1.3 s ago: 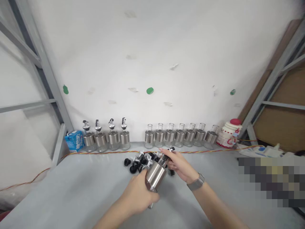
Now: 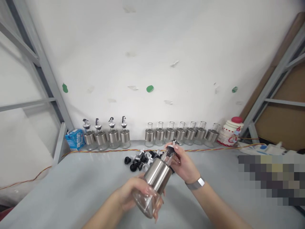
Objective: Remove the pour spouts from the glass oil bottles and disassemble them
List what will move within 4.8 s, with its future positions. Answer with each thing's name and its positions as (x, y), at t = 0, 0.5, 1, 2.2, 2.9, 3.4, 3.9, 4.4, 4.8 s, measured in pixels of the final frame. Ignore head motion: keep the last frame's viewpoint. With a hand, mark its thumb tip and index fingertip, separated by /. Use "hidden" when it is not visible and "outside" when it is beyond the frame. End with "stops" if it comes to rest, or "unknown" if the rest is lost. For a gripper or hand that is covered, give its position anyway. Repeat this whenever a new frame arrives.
glass oil bottle with steel sleeve: (155, 182) (158, 181) (156, 184) (150, 169) (139, 159) (153, 171) (148, 131) (138, 136) (138, 136)
black and silver pour spout: (172, 149) (170, 148) (176, 148) (173, 145) (151, 158) (165, 177) (141, 168) stops
left hand: (148, 194)/(165, 192) (165, 197)/(161, 179) (146, 187)/(168, 198) (149, 178)/(158, 165) (140, 159)/(146, 157) (152, 166)/(161, 168) (141, 162)/(142, 160) (143, 164)/(143, 163) (144, 164)/(144, 162)
right hand: (173, 146)/(167, 148) (164, 147)/(165, 152) (173, 146)/(168, 151) (169, 144)/(168, 144) (154, 164)/(151, 167) (156, 159)/(151, 153) (146, 133)/(151, 121) (135, 140)/(137, 130) (139, 137)/(138, 129)

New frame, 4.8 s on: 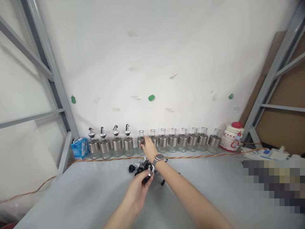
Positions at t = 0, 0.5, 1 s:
black and silver pour spout: (148, 176) (157, 174) (158, 175)
left hand: (149, 172)/(149, 170) (162, 182)/(157, 169) (158, 178)/(159, 185)
right hand: (142, 144)/(142, 137) (161, 164)/(159, 167) (160, 167)/(159, 169)

